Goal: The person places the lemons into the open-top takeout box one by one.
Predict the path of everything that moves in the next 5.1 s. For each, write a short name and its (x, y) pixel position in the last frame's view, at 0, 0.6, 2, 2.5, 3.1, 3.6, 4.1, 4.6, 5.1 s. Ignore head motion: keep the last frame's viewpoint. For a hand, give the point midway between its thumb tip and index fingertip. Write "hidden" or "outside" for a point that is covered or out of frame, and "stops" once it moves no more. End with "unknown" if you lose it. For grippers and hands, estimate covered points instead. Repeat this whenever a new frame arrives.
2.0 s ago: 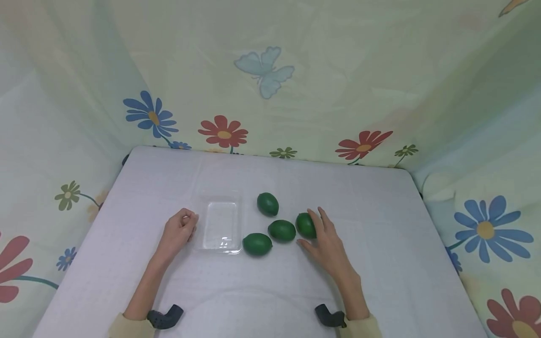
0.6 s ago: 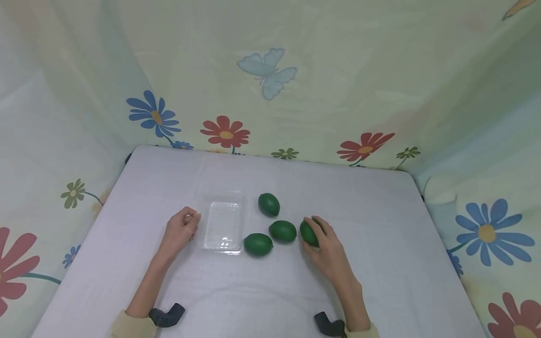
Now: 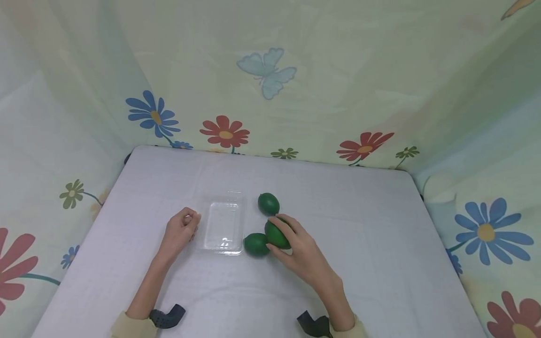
green lemon: (277, 234) (228, 232) (221, 236) (225, 239) stops
right hand: (280, 234) (232, 234) (224, 239) (240, 237) (284, 232) (286, 232) (286, 233) (289, 234) (283, 234)

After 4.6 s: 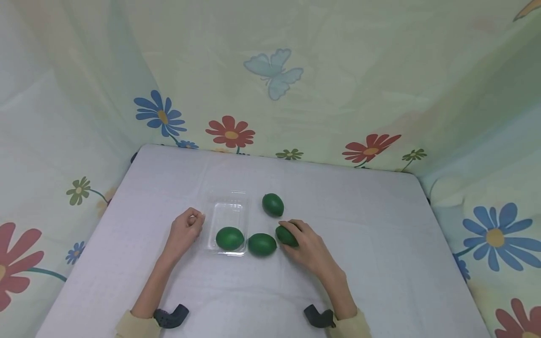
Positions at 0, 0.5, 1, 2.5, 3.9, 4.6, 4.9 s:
green lemon: (287, 235) (284, 235) (257, 227) (227, 217) (232, 217) stops
right hand: (294, 235) (288, 235) (260, 227) (231, 218) (269, 233) (288, 217) (281, 211)

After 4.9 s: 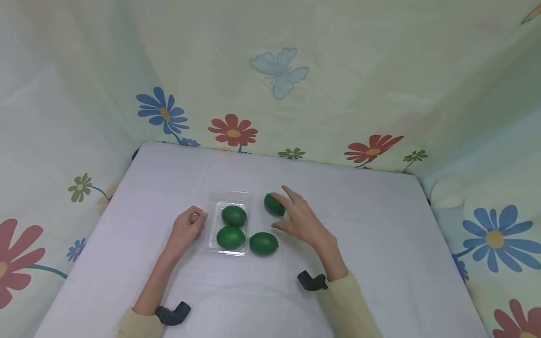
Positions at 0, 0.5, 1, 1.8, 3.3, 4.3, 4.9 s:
green lemon: (274, 204) (272, 203) (272, 204) (269, 204) (220, 218) stops
right hand: (284, 210) (274, 205) (277, 205) (272, 205) (236, 222) (271, 242) (267, 246)

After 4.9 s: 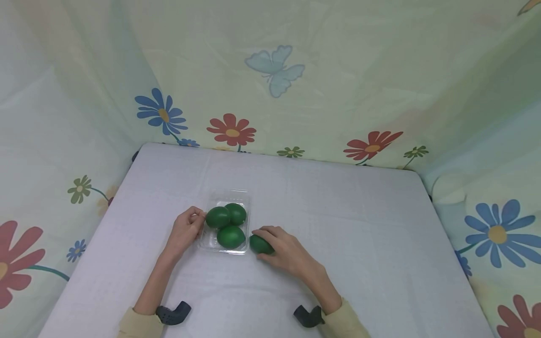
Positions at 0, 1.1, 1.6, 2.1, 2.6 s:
green lemon: (262, 243) (274, 233) (248, 202) (227, 196) (221, 197)
right hand: (267, 245) (282, 235) (256, 205) (233, 197) (238, 199)

